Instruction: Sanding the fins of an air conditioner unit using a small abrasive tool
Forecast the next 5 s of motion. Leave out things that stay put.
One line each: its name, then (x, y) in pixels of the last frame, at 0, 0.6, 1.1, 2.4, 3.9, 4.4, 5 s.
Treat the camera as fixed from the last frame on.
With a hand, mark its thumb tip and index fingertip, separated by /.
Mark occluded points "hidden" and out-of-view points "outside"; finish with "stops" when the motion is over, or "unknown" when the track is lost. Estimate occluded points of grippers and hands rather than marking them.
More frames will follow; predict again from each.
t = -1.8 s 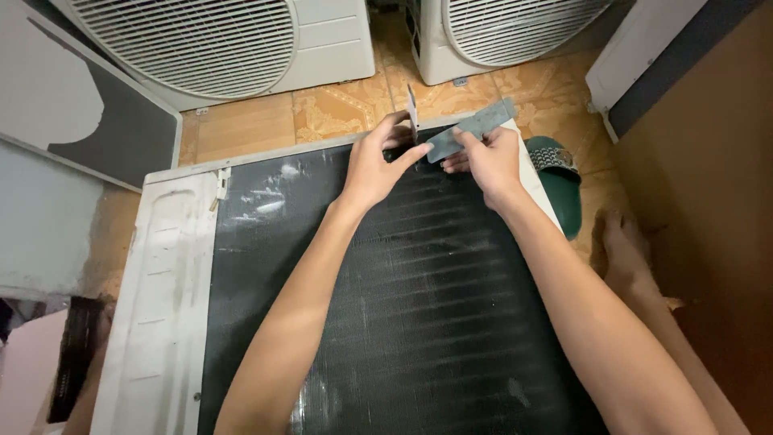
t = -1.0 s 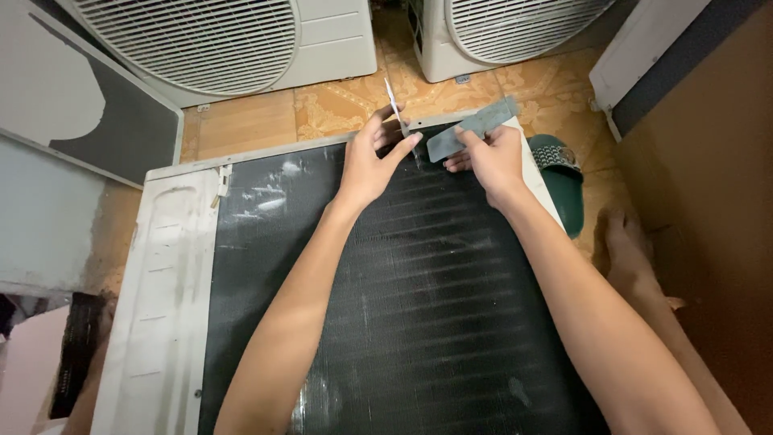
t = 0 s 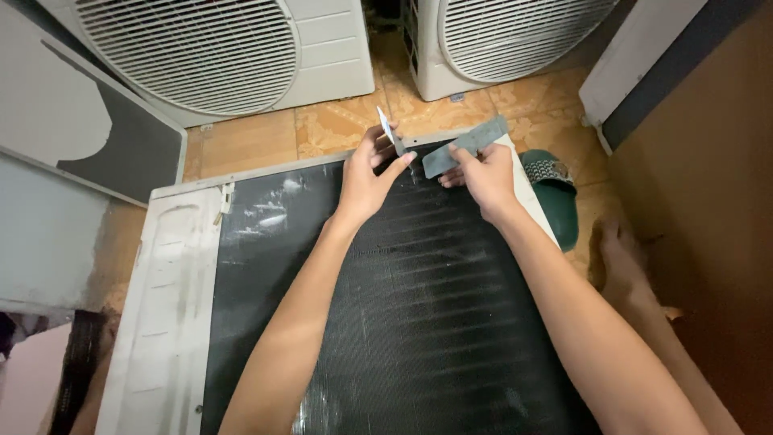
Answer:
flat gray rectangular strip: (465, 146) (465, 148) (462, 148) (464, 145) (461, 146) (450, 147) (443, 142)
left hand: (414, 155)/(399, 126) (417, 158)/(399, 126) (418, 159)/(402, 128) (414, 156)/(403, 125) (418, 168)/(408, 136) stops
right hand: (455, 145)/(461, 158) (455, 146)/(461, 160) (453, 147)/(459, 159) (452, 146)/(457, 158) (447, 145)/(454, 161) (434, 150)/(443, 172) (431, 152)/(436, 175)

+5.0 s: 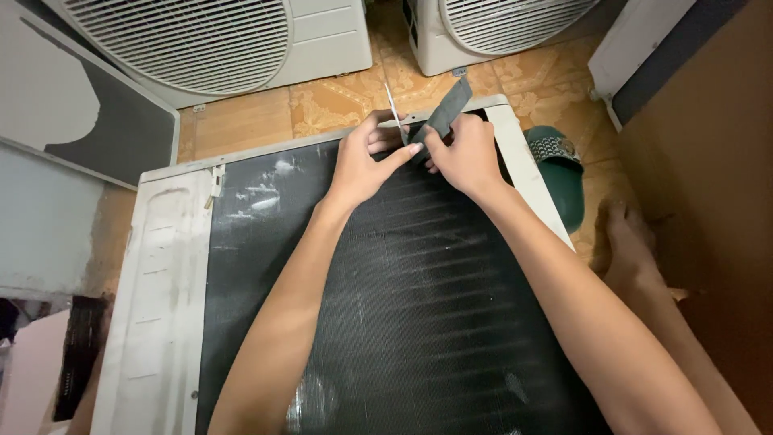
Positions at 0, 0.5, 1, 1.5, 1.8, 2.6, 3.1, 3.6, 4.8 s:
thin white and gray card tool: (396, 115) (398, 113) (391, 111) (381, 109) (386, 113) (393, 117) stops
flat gray rectangular strip: (442, 118) (447, 123) (471, 115) (471, 115) (471, 116) (469, 117) (467, 119) (462, 119) (448, 120)
left hand: (416, 151)/(407, 118) (417, 150)/(406, 116) (416, 141)/(401, 107) (408, 132)/(389, 104) (412, 136)/(393, 107) (414, 141)/(400, 106) (417, 138)/(401, 104) (416, 143)/(403, 108) (419, 146)/(410, 118)
right hand: (430, 130)/(435, 154) (434, 126)/(430, 143) (461, 116)/(460, 134) (460, 119)/(460, 130) (461, 118)/(461, 130) (458, 117)/(459, 131) (455, 117)/(456, 130) (448, 122)/(448, 137) (433, 133)/(435, 157)

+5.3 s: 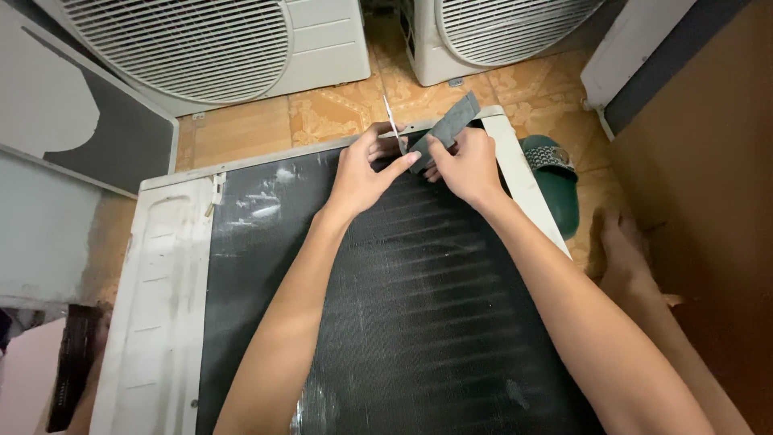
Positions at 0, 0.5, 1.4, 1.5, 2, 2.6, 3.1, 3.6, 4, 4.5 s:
flat gray rectangular strip: (446, 130) (445, 133) (447, 133) (452, 127) (466, 129) (463, 130) (461, 130) (449, 131) stops
left hand: (415, 158)/(405, 129) (412, 159)/(401, 128) (415, 159)/(405, 127) (414, 161)/(403, 129) (410, 148)/(392, 120) (412, 148)/(396, 121) (417, 150)/(404, 116) stops
right hand: (431, 142)/(431, 162) (433, 138)/(431, 166) (431, 138)/(432, 166) (443, 131)/(440, 148) (455, 133)/(450, 145) (451, 133)/(449, 147) (448, 135)/(446, 150) (428, 134)/(435, 162) (427, 137)/(433, 162) (436, 136)/(436, 159)

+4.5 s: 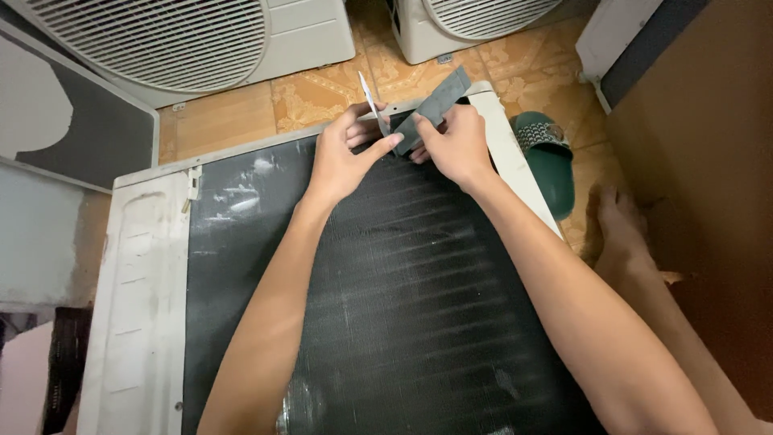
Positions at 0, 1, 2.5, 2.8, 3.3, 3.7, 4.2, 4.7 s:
flat gray rectangular strip: (431, 110) (450, 107) (443, 109) (442, 111) (441, 112) (430, 117) stops
right hand: (419, 118)/(421, 142) (434, 110)/(432, 122) (425, 112)/(426, 125) (425, 113)/(425, 128) (427, 114)/(429, 134) (408, 124)/(421, 150) stops

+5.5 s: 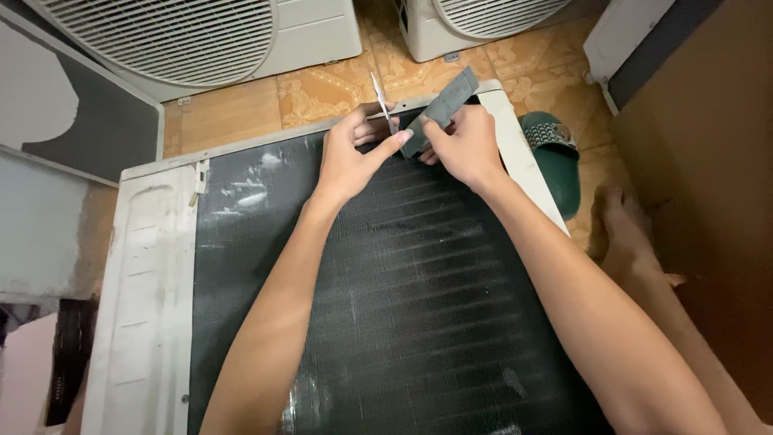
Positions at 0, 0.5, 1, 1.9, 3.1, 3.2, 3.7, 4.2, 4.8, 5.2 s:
flat gray rectangular strip: (440, 111) (438, 110) (433, 105) (460, 97) (461, 109) stops
left hand: (406, 137)/(394, 108) (407, 137)/(395, 107) (406, 139)/(397, 107) (409, 134)/(396, 108) (413, 127)/(397, 95) (415, 128)/(397, 95) (417, 129)/(397, 97) (419, 138)/(400, 104) (403, 123)/(383, 93) (405, 125)/(387, 92)
right hand: (423, 120)/(429, 144) (423, 120)/(428, 146) (421, 119)/(430, 149) (449, 98)/(452, 115) (448, 109)/(449, 123) (447, 110)/(449, 123) (448, 110)/(448, 124) (447, 109)/(448, 126) stops

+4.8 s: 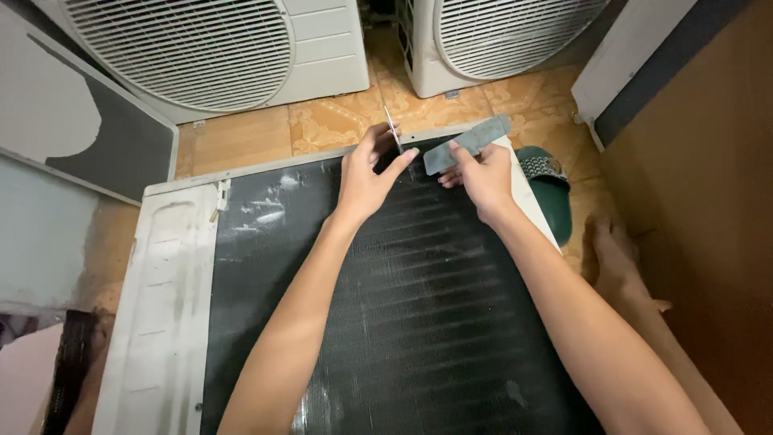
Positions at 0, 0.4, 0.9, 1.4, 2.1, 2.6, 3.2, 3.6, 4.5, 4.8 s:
flat gray rectangular strip: (466, 145) (466, 143) (463, 143) (454, 143) (447, 142) stops
left hand: (416, 152)/(398, 125) (419, 154)/(402, 124) (420, 159)/(406, 132) (420, 160)/(408, 133) (419, 159)/(410, 132) (420, 162)/(410, 133) (417, 155)/(401, 128) (419, 157)/(406, 128) (422, 164)/(410, 136) (422, 163)/(410, 137)
right hand: (457, 145)/(459, 156) (457, 143)/(460, 156) (453, 142)/(454, 156) (436, 144)/(445, 162) (429, 150)/(440, 170) (433, 150)/(437, 173) (429, 149)/(441, 176) (427, 148)/(441, 175) (433, 148)/(439, 172) (434, 149)/(437, 173)

